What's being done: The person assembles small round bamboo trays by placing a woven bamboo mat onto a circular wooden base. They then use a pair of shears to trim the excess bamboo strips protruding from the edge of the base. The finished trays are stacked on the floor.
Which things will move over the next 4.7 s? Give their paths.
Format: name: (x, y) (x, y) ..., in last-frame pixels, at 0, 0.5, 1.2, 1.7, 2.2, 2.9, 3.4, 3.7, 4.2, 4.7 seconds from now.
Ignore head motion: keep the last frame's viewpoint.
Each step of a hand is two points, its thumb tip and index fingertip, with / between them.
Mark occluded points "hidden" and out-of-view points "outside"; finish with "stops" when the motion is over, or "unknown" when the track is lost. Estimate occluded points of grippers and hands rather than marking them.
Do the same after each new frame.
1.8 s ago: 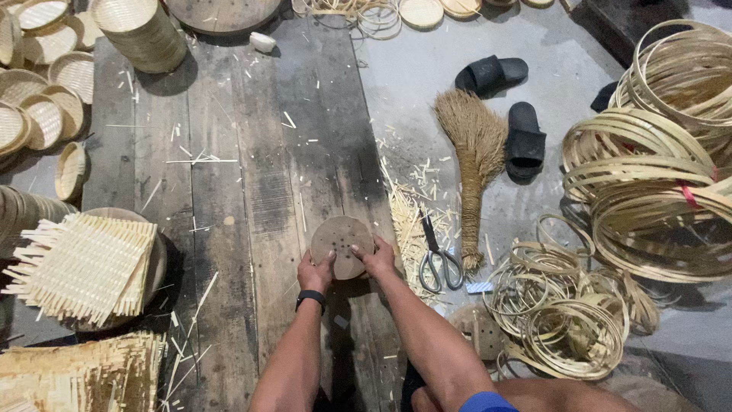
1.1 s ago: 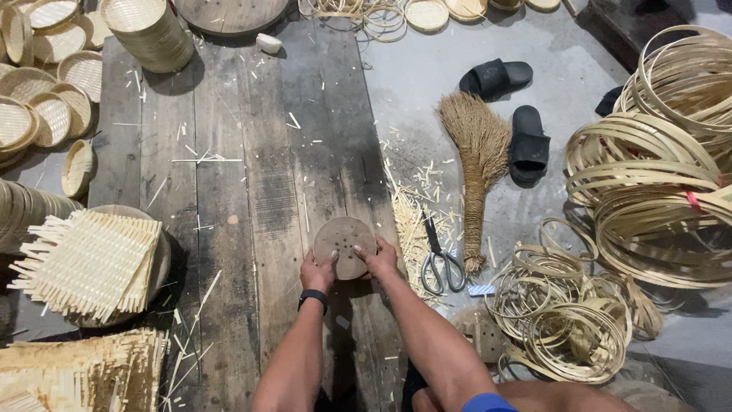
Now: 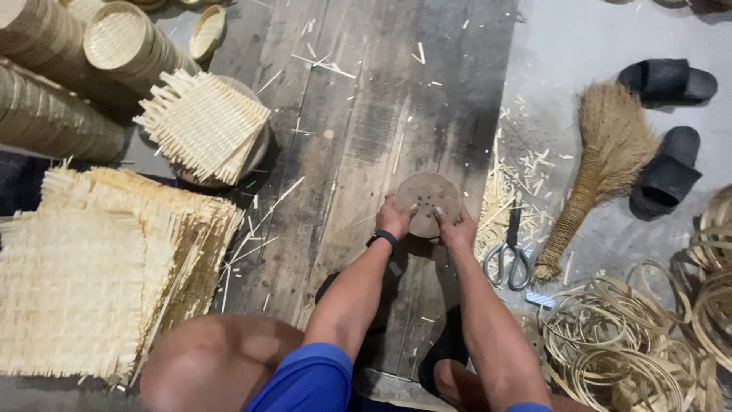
woven bamboo mat: (206, 124) (206, 124) (212, 118) (245, 88) (311, 127) (424, 210) (421, 213) (418, 218) stops
left hand: (415, 209)/(398, 196) (417, 209)/(400, 196) (232, 152)/(226, 146) (292, 141)/(301, 123) (316, 155)/(313, 167) (395, 206)/(393, 196) (387, 214)/(377, 216) (387, 214)/(377, 220) (392, 256)/(389, 260) (398, 257)/(394, 257)
right hand: (435, 210)/(448, 202) (436, 210)/(447, 206) (447, 218)/(464, 221) (494, 200)/(483, 203) (485, 220)/(473, 225) (449, 224)/(455, 220) (444, 229)/(449, 230) (441, 235)/(447, 238) (438, 237)/(444, 241) (432, 237)/(441, 243)

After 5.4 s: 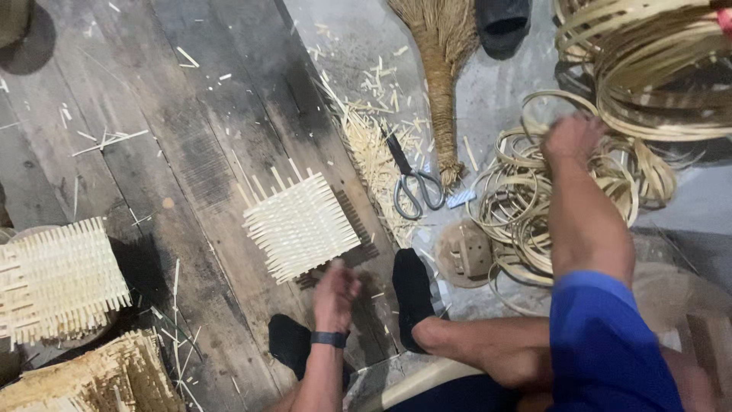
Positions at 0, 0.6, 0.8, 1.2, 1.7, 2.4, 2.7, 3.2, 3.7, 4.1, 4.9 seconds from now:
thin bamboo ring: (560, 117) (278, 188) (300, 300) (308, 335) (304, 307) (295, 267) (295, 269) (310, 248) hidden hidden (444, 30)
left hand: (341, 263)/(347, 266) (238, 240)/(259, 220) (259, 257)/(290, 251) (216, 265)/(270, 291) (237, 259)/(270, 266) (217, 261)/(227, 290) (216, 263)/(221, 295) (248, 257)/(270, 263) (255, 253)/(264, 238) (253, 256)/(261, 253) (261, 223)/(289, 206)
right hand: (554, 130)/(555, 124) (335, 206)/(338, 182) (287, 284)/(267, 262) (265, 304)/(253, 300) (262, 277)/(268, 251) (307, 223)/(308, 251) (305, 222)/(324, 250) (334, 211)/(330, 226) (477, 104)/(482, 100) (574, 178)/(591, 177) (317, 294)/(307, 290)

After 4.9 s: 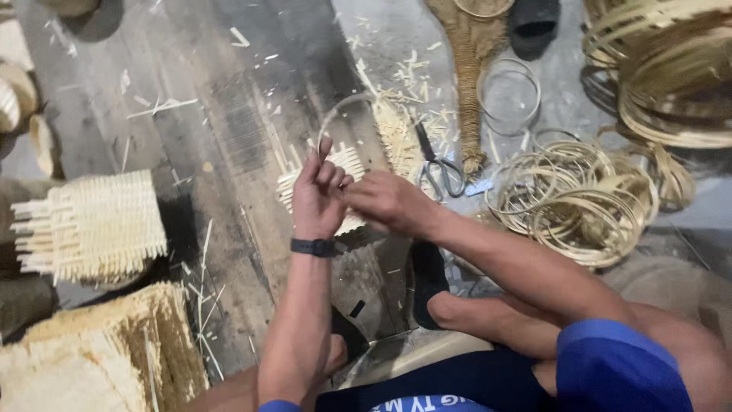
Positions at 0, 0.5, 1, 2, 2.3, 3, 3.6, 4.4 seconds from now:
woven bamboo mat: (323, 189) (323, 189) (323, 189) (323, 189) (323, 189) (323, 189) (332, 207) (341, 192)
thin bamboo ring: (364, 140) (356, 229) (347, 237) (311, 193) (333, 205) (335, 203) (337, 209) (344, 196)
left hand: (308, 147)/(332, 138) (293, 171)/(333, 190) (295, 179)/(324, 192) (255, 184)/(267, 189) (297, 211)/(294, 208) (301, 215)/(296, 212) (304, 220)/(299, 217) (320, 168)/(319, 169)
right hand: (354, 205)/(346, 198) (325, 196)/(326, 185) (308, 197)/(311, 181) (347, 172)/(348, 172) (361, 186)/(364, 180) (363, 189)/(367, 183) (366, 193)/(370, 187) (345, 231)/(351, 245)

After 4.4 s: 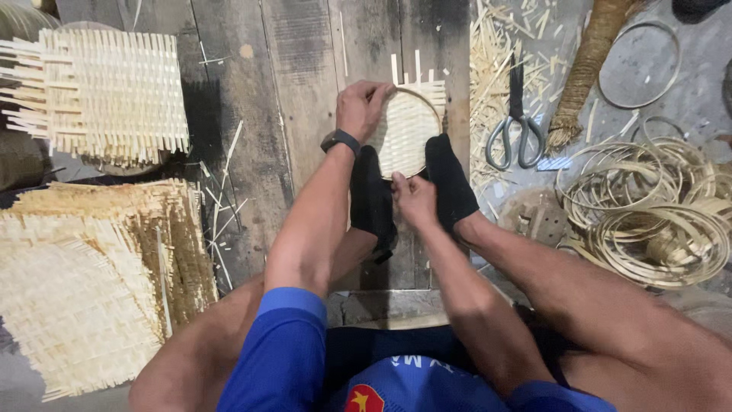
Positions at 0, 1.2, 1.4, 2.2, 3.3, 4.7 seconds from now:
woven bamboo mat: (408, 129) (385, 143) (389, 142) hidden hidden hidden
thin bamboo ring: (406, 132) (384, 148) (389, 144) (410, 130) (413, 120) (421, 121)
metal shears: (516, 124) (516, 124) (516, 124) (507, 128) (481, 119) (491, 115)
left hand: (387, 87)/(384, 86) (347, 125)/(350, 135) (349, 118)/(350, 125) (418, 164)/(398, 116) (433, 142)/(396, 93) (447, 143)/(415, 88)
right hand: (395, 173)/(396, 190) (359, 97)/(378, 101) (379, 85)/(384, 81) (499, 158)/(520, 140) (491, 133)/(506, 119) (497, 132)/(517, 118)

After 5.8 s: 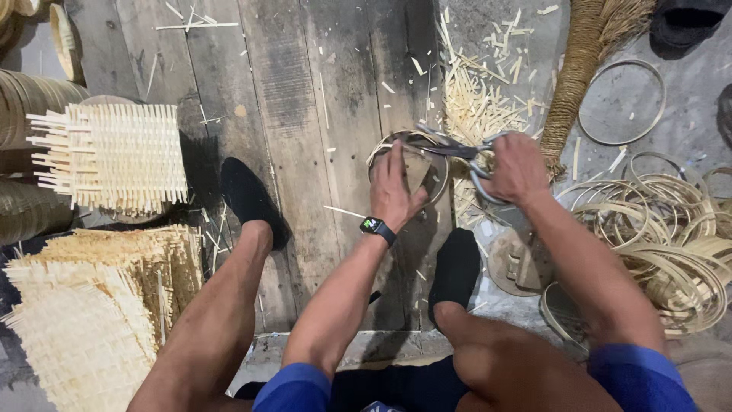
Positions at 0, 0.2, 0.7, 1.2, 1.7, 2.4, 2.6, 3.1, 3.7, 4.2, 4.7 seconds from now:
round wooden base: (412, 168) (409, 171) (403, 167) (406, 164) (407, 167) (409, 178) stops
thin bamboo ring: (409, 169) (407, 172) (400, 168) (404, 165) (404, 168) (409, 178) (409, 178) (411, 184) stops
metal shears: (469, 154) (471, 156) (474, 156) (472, 152) (469, 154) (501, 143) stops
left hand: (421, 190)/(394, 140) (415, 194)/(397, 140) (429, 185)/(382, 143) (425, 186)/(389, 143) (426, 193)/(408, 141) (401, 158)/(376, 142) (385, 146)/(383, 142) (391, 157)/(386, 151) (382, 186)/(378, 185) (386, 192)/(388, 196) (403, 208)/(404, 216)
right hand: (474, 173)/(507, 161) (482, 165)/(501, 156) (479, 168)/(503, 156) (479, 167)/(501, 155) (476, 171)/(501, 155) (489, 172)/(519, 153) (461, 167)/(476, 147) (444, 167)/(448, 165) (452, 188)/(455, 188) (451, 192)/(453, 197) (448, 199)/(451, 199)

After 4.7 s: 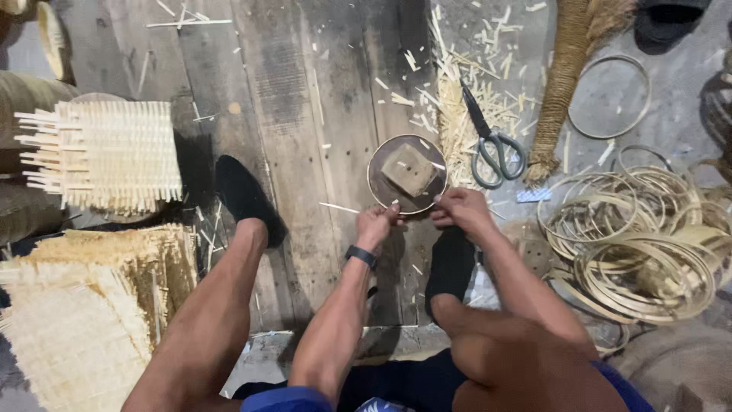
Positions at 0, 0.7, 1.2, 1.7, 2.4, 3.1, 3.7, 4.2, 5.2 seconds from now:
round wooden base: (407, 174) (428, 186) (442, 165) (419, 157) (374, 157) hidden hidden hidden hidden
woven bamboo mat: hidden (416, 160) (351, 156) (254, 8) stops
woven bamboo mat: (112, 153) (112, 153) (112, 153) (112, 153) (112, 153) (369, 162) (373, 160) (371, 156) (397, 152)
thin bamboo ring: (407, 175) (417, 160) (352, 156) (254, 8) stops
left hand: (396, 202)/(397, 211) (418, 169)/(415, 162) (317, 139)/(317, 138) (275, 66)/(284, 72) (242, 135)/(224, 125) (353, 217)/(360, 191) (335, 171)/(328, 167) (327, 171)/(318, 160) (482, 177)/(486, 145)
right hand: (441, 193)/(444, 193) (419, 198)/(438, 174) (469, 189)/(475, 153) (445, 175)/(453, 140) (409, 168)/(403, 175) (426, 158)/(425, 157) (410, 161)/(416, 155) (437, 148)/(445, 138) (511, 163)/(515, 162)

